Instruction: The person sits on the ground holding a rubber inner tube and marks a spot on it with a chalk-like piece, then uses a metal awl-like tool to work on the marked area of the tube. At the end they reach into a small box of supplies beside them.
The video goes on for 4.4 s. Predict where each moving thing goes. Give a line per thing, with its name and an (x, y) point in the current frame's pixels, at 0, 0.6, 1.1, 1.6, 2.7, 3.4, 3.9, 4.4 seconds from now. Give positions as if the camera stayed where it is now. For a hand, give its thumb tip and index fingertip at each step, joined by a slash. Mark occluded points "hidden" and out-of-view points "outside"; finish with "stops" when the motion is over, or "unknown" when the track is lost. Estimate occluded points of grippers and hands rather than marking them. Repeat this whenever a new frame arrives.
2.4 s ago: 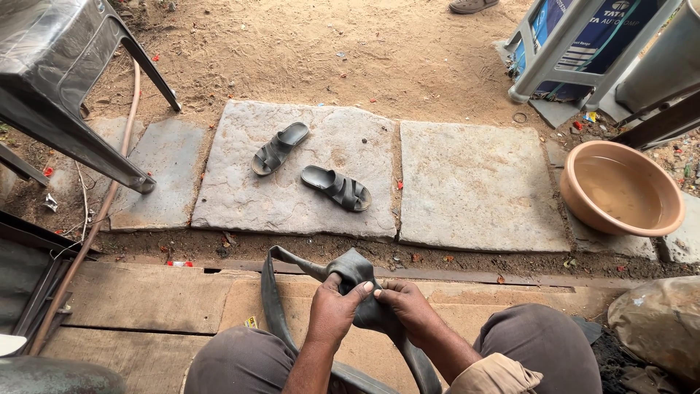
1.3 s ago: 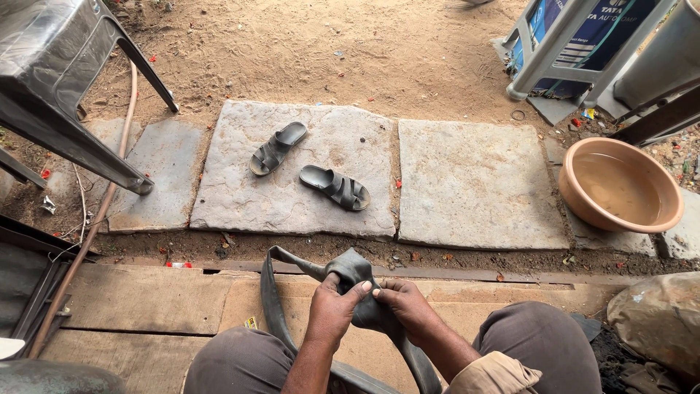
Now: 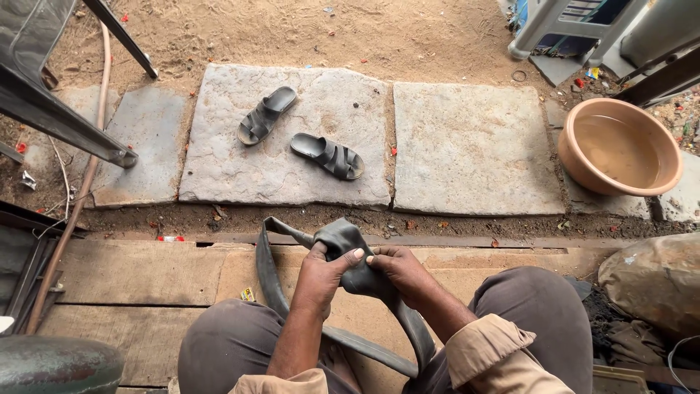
left hand: (361, 252)/(349, 238) (347, 251)/(343, 236) (334, 256)/(333, 241) (335, 254)/(336, 238) (343, 261)/(341, 252) (343, 257)/(350, 252) (349, 246)/(355, 245) (354, 250)/(356, 249)
right hand: (369, 260)/(360, 259) (399, 258)/(400, 262) (425, 319)/(426, 313) unknown

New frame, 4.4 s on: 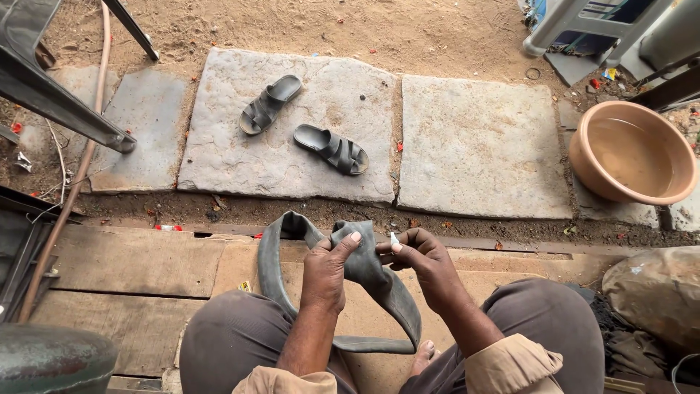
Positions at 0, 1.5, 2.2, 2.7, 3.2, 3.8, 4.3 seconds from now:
small white glue tube: (395, 242) (381, 245) (411, 226) (395, 236) (377, 247) (378, 245) (407, 228)
left hand: (354, 237)/(356, 236) (366, 241)/(369, 243) (358, 238)/(362, 235) (359, 236)/(362, 232) (362, 237)/(364, 235) stops
right hand: (397, 245)/(395, 244) (385, 248)/(386, 244) (417, 233)/(414, 225) (403, 240)/(402, 234) (380, 252)/(382, 246) (383, 250)/(385, 246) (416, 231)/(414, 231)

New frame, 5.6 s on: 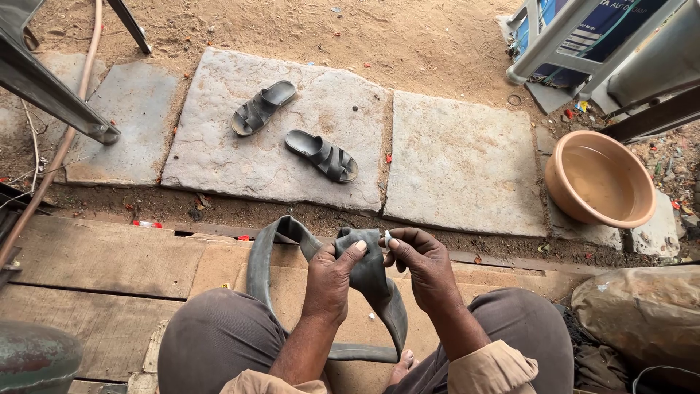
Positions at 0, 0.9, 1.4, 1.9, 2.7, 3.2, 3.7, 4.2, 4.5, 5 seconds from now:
small white glue tube: (387, 239) (379, 244) (378, 243) (375, 246) (373, 251) (371, 251) (372, 249) (372, 249) (374, 247) (377, 245)
right hand: (394, 243)/(389, 236) (383, 249)/(383, 244) (381, 248)/(384, 247) (377, 250)/(382, 250) (375, 254)/(380, 254) (374, 254)/(378, 254) (372, 253)/(377, 255) (375, 252)/(380, 253) stops

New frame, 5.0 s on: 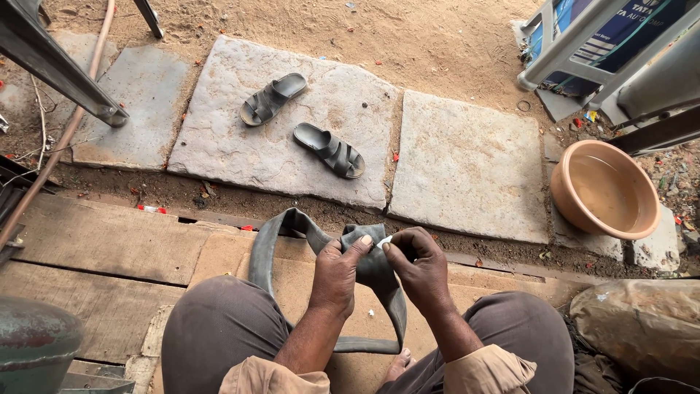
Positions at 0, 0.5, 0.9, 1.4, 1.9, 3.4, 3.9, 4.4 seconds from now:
small white glue tube: (384, 242) (375, 249) (372, 253) (384, 241) (399, 235) stops
right hand: (385, 246)/(390, 246) (376, 259)/(377, 249) (378, 258)/(379, 251) (387, 246)/(390, 244) (400, 242)/(402, 240) (401, 240)/(402, 234) stops

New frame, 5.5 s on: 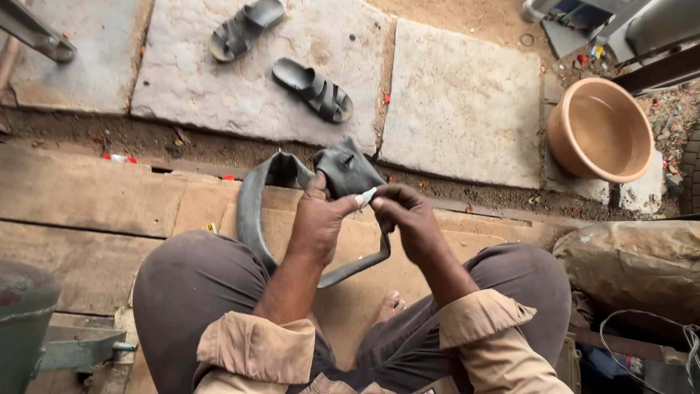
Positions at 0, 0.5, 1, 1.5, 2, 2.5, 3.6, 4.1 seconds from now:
black rubber inner tube: (350, 181) (293, 162) (301, 155) (320, 163) (342, 174) (345, 176) (353, 178) (353, 181)
small white glue tube: (365, 197) (306, 187) (311, 179) (334, 186) (359, 197) (361, 197) (332, 230) (323, 235)
tiny white cap: (361, 264) (361, 264) (365, 242) (369, 216) (375, 185) (372, 187) hidden hidden
left hand: (360, 198)/(352, 171) (300, 190)/(285, 146) (305, 179)/(293, 140) (327, 188)/(313, 147) (352, 197)/(340, 161) (355, 200)/(343, 165) (292, 176)/(339, 161) (291, 177)/(343, 160)
right hand: (381, 200)/(378, 195) (369, 260)/(371, 257) (362, 248)/(360, 243) (403, 170)/(400, 171) (392, 184)/(378, 187) (383, 189)/(374, 188) (344, 224)/(342, 221) (337, 229)/(332, 227)

